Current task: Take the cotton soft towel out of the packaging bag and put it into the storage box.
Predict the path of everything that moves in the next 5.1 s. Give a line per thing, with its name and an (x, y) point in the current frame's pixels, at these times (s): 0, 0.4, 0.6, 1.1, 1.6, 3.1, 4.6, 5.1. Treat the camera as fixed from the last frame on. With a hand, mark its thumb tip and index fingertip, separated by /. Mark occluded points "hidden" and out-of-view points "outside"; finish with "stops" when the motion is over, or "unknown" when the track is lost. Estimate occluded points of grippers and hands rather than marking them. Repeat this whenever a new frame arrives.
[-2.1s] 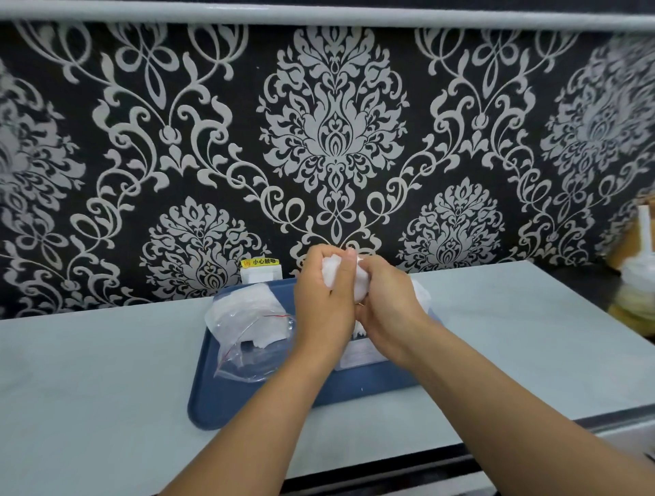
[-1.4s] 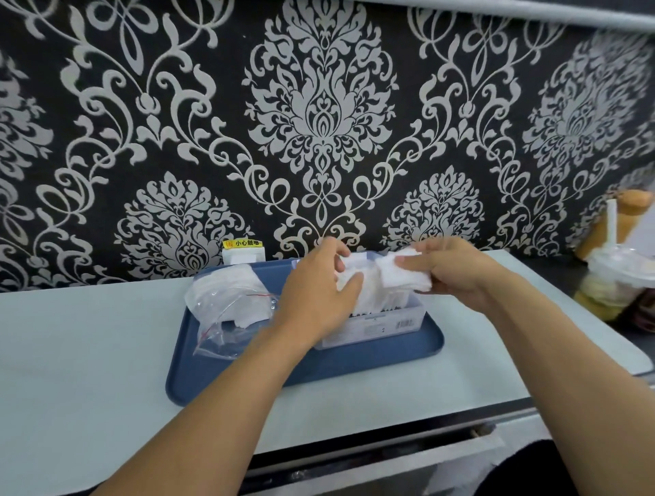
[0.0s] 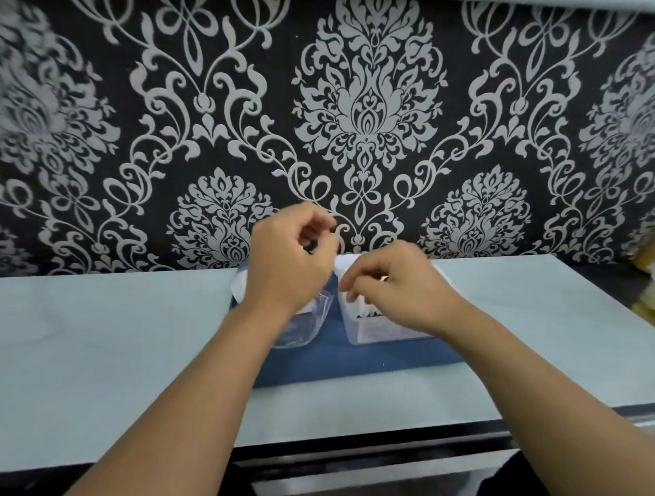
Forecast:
clear plastic zip bag: (297, 321) (274, 296) (272, 295) (267, 302) (275, 303) (279, 293) stops
second stack of white cotton towels: hidden hidden hidden (291, 310) (292, 307) (409, 292) (410, 298) hidden
left hand: (326, 233)/(338, 225) (270, 297)/(265, 284) (272, 296)/(265, 288) (254, 303)/(265, 296) (258, 292)/(272, 281) (397, 296)/(388, 305) (395, 296)/(392, 310) (392, 294)/(380, 315)
right hand: (357, 283)/(343, 295) (305, 312)/(297, 308) (289, 306)/(286, 297) (304, 301)/(290, 286) (297, 308)/(288, 298) (406, 303)/(431, 281) (410, 261)/(426, 282) (382, 275)/(423, 303)

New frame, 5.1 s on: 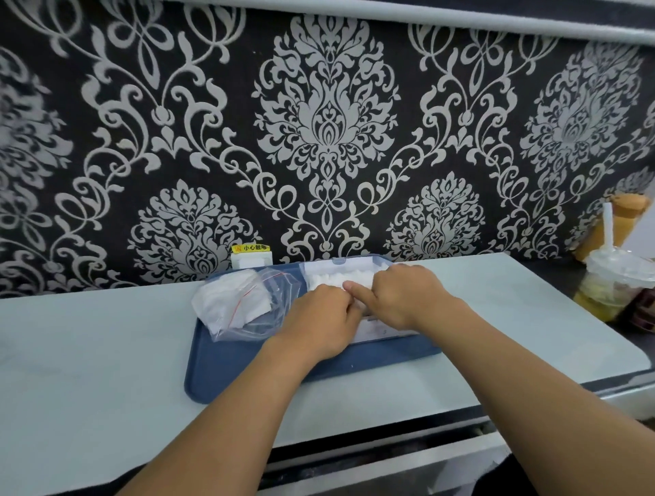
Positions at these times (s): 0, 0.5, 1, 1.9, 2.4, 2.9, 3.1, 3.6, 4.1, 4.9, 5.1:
clear plastic zip bag: (244, 305) (244, 305) (248, 305) (257, 313) (256, 292) (257, 303) stops
third stack of white cotton towels: hidden hidden hidden (239, 319) (338, 251) (337, 261) (357, 256) (401, 246) (369, 305) hidden hidden
left hand: (357, 298)/(346, 319) (221, 240)/(222, 223) (218, 293)/(222, 304) (203, 286)/(213, 294) (214, 262)/(210, 266) (313, 220)/(328, 223) (339, 225)/(353, 212) (357, 253)/(359, 248) (347, 305)/(348, 296) (352, 306)/(359, 306) (354, 311)/(354, 317)
right hand: (346, 280)/(386, 304) (268, 313)/(286, 334) (248, 313)/(234, 292) (238, 336)/(233, 308) (341, 249)/(328, 250) (341, 227)/(314, 236) (334, 237)/(310, 249) (390, 238)/(391, 240) (358, 312)/(378, 294) (377, 304)/(365, 325) (373, 325)/(375, 328)

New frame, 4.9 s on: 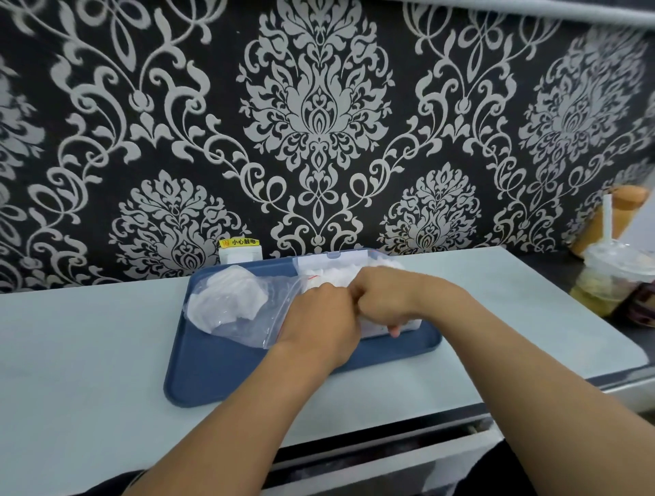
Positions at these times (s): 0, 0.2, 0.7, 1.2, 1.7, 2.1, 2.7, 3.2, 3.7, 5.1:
clear plastic zip bag: (243, 306) (243, 306) (243, 306) (249, 304) (245, 309) (243, 297) (251, 295) (252, 292) (247, 299) (211, 299)
fourth stack of white cotton towels: hidden hidden hidden hidden hidden hidden hidden (242, 296) (242, 308) (329, 255)
left hand: (342, 303)/(350, 304) (344, 309)/(344, 314) (334, 251)/(348, 254) (208, 264)/(196, 299) (199, 284)/(191, 307) (207, 281)/(201, 300) (232, 274)/(229, 294) (223, 264)/(227, 286) (218, 268)/(219, 291) (302, 222)/(329, 232)
right hand: (368, 301)/(356, 323) (364, 323)/(367, 326) (356, 280)/(341, 292) (310, 277)/(318, 290) (299, 293)/(312, 300) (258, 289)/(280, 310) (264, 297)/(248, 285) (237, 306)/(246, 284) (241, 317)/(248, 302) (327, 233)/(309, 237)

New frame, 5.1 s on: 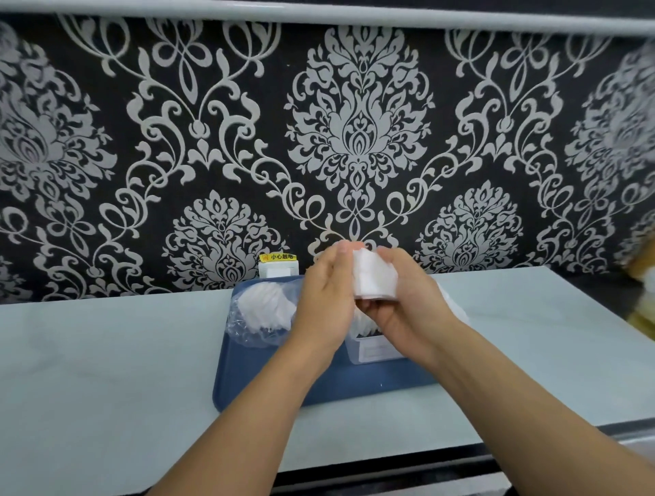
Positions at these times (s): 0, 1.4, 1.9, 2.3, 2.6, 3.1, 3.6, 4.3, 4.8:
clear plastic zip bag: (266, 312) (266, 312) (266, 312) (266, 312) (266, 312) (266, 312) (266, 312) (266, 312) (279, 307)
fourth stack of white cotton towels: (374, 275) (372, 254) (376, 264) (391, 270) (386, 267) (390, 307) (392, 322) hidden hidden
left hand: (348, 243)/(374, 252) (343, 262)/(351, 259) (350, 247)/(371, 255) (386, 267)/(403, 263) (371, 260)/(390, 269) (363, 313)/(366, 296) (361, 326)/(376, 328) (373, 315)/(383, 324) (242, 278)/(244, 294)
right hand: (371, 253)/(354, 256) (382, 251)/(372, 240) (376, 260)/(374, 254) (386, 234)/(390, 242) (381, 268)/(376, 278) (390, 304)/(416, 307) (391, 325)/(416, 304) (364, 281)/(381, 329) (314, 307)/(300, 299)

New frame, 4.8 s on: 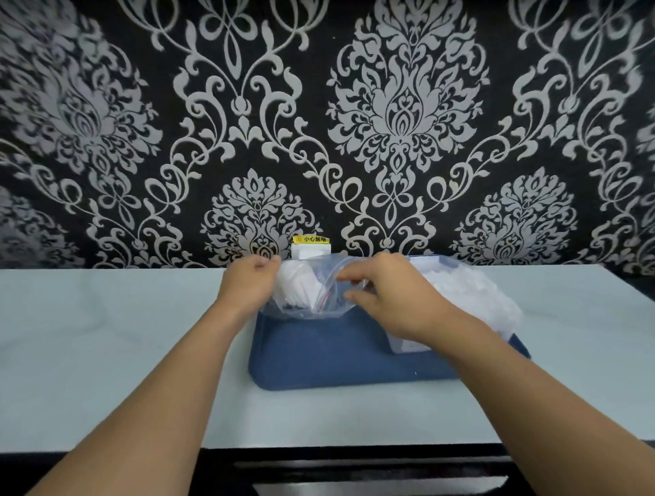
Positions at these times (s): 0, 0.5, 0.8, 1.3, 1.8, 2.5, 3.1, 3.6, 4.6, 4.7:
clear plastic zip bag: (313, 287) (318, 298) (319, 298) (328, 301) (314, 297) stops
fifth stack of white cotton towels: hidden hidden (315, 300) (335, 302) (401, 254) (387, 240) (390, 242) (394, 251) (399, 251) (398, 255)
left hand: (277, 257)/(279, 273) (284, 276)/(295, 284) (278, 275)/(293, 283) (322, 281)/(307, 276) (332, 212)/(330, 220) (371, 240)/(390, 231) (388, 241)/(396, 230) (375, 226)/(399, 236) (373, 250)/(393, 247) (375, 249)/(395, 251)
right hand: (350, 290)/(335, 281) (330, 302)/(308, 277) (342, 296)/(322, 282) (332, 311)/(338, 317) (401, 253)/(393, 249) (391, 241)/(394, 249) (395, 242)/(383, 240) (396, 259)/(397, 231) (408, 252)/(411, 232) (406, 257)/(409, 236)

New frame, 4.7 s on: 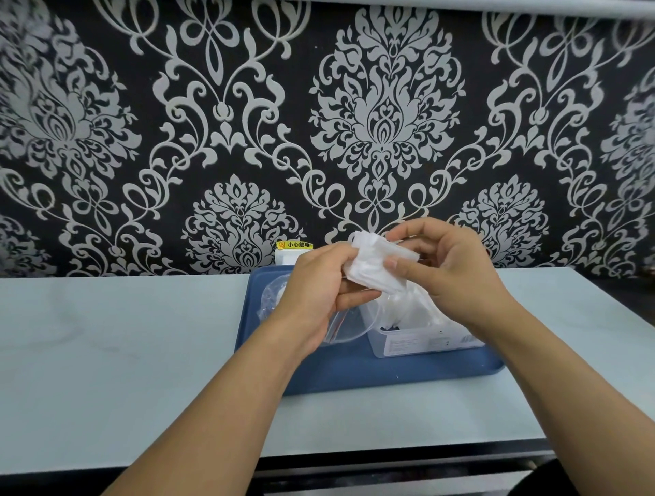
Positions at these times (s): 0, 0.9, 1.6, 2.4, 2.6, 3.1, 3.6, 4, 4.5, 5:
clear plastic zip bag: (333, 315) (333, 315) (333, 315) (333, 315) (333, 315) (333, 315) (333, 315) (333, 315) (311, 302) (318, 301)
fifth stack of white cotton towels: (379, 261) (391, 244) (398, 254) (423, 255) (419, 285) (406, 316) hidden hidden hidden hidden
left hand: (356, 255)/(376, 257) (364, 243)/(383, 248) (371, 243)/(394, 246) (413, 265)/(410, 258) (396, 290)/(397, 268) (400, 334)/(390, 339) (401, 336)/(389, 340) (408, 334)/(395, 330) (279, 271)/(284, 292) (276, 289)/(290, 295)
right hand: (387, 263)/(389, 243) (415, 229)/(417, 222) (403, 240)/(400, 237) (421, 253)/(421, 257) (417, 282)/(438, 282) (417, 314)/(423, 296) (407, 305)/(401, 329) (398, 308)/(390, 323) (318, 327)/(299, 290) (317, 306)/(293, 296)

